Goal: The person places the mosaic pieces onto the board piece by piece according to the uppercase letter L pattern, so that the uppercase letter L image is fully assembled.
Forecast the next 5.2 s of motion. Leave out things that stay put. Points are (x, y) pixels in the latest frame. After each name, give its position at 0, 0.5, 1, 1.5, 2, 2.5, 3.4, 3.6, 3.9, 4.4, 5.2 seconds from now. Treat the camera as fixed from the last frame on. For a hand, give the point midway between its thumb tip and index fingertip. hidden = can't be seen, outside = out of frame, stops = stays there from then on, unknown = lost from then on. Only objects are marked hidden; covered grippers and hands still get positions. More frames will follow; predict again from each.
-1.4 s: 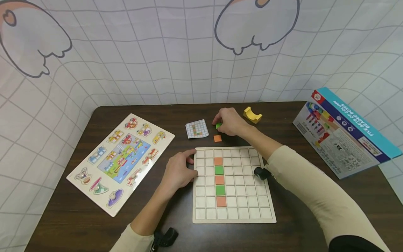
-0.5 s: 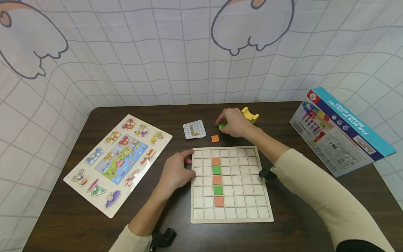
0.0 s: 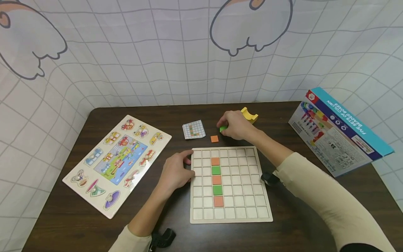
green square mosaic tile: (223, 129) (224, 133) (225, 138) (226, 144) (226, 151) (227, 158) (228, 173) (228, 176) (228, 181) (229, 187) (229, 197)
right hand: (219, 130) (220, 135) (221, 139) (222, 146) (222, 153) (223, 159) (223, 173) (223, 177) (224, 181) (224, 187) (224, 196)

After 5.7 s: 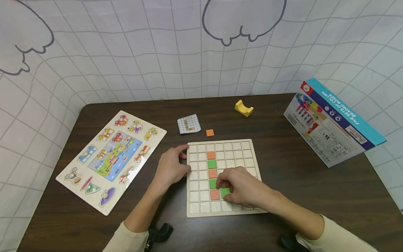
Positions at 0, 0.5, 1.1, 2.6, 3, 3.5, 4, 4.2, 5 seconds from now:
right hand: (221, 191) (221, 192) (221, 193) (216, 155) (214, 140) (210, 132) (208, 133) stops

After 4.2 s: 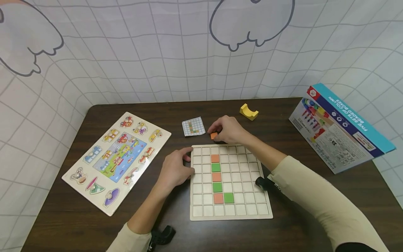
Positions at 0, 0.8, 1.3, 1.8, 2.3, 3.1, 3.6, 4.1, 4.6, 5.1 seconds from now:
orange square mosaic tile: (214, 136) (214, 136) (215, 136) (219, 136) (224, 139) (229, 150) (232, 158) (233, 164) (234, 171) (236, 178)
right hand: (211, 136) (211, 136) (211, 136) (215, 136) (220, 140) (225, 151) (227, 158) (229, 164) (229, 171) (231, 178)

